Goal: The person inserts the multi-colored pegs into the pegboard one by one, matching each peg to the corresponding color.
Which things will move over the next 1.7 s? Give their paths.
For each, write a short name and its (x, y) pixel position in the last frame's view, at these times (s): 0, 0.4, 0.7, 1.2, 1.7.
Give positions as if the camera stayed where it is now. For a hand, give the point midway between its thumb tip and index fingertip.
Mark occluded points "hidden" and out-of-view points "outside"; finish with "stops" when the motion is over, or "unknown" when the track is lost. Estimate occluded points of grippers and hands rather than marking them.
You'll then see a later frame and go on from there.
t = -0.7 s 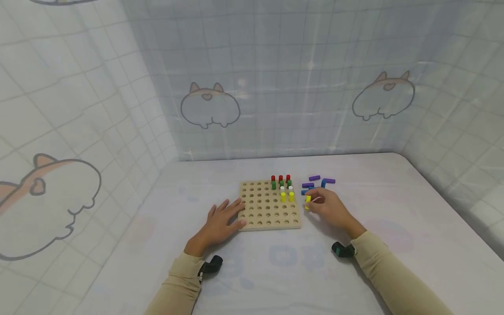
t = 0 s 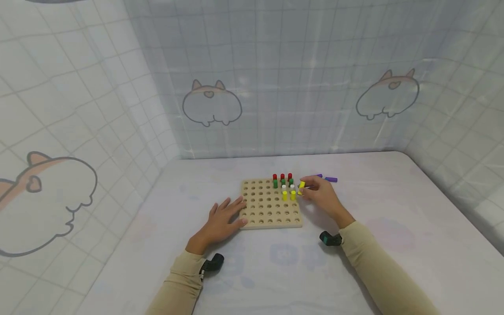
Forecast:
yellow peg: (301, 187) (295, 183) (292, 184) (285, 186) (281, 188)
right hand: (295, 186) (289, 182) (284, 182) (278, 184) (274, 186)

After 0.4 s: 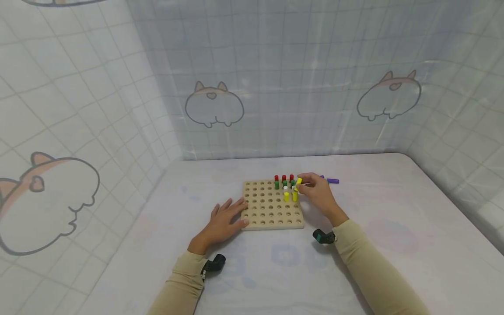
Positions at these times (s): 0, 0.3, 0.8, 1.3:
yellow peg: (298, 184) (294, 184) (287, 187) (284, 188)
right hand: (291, 182) (287, 183) (280, 185) (277, 186)

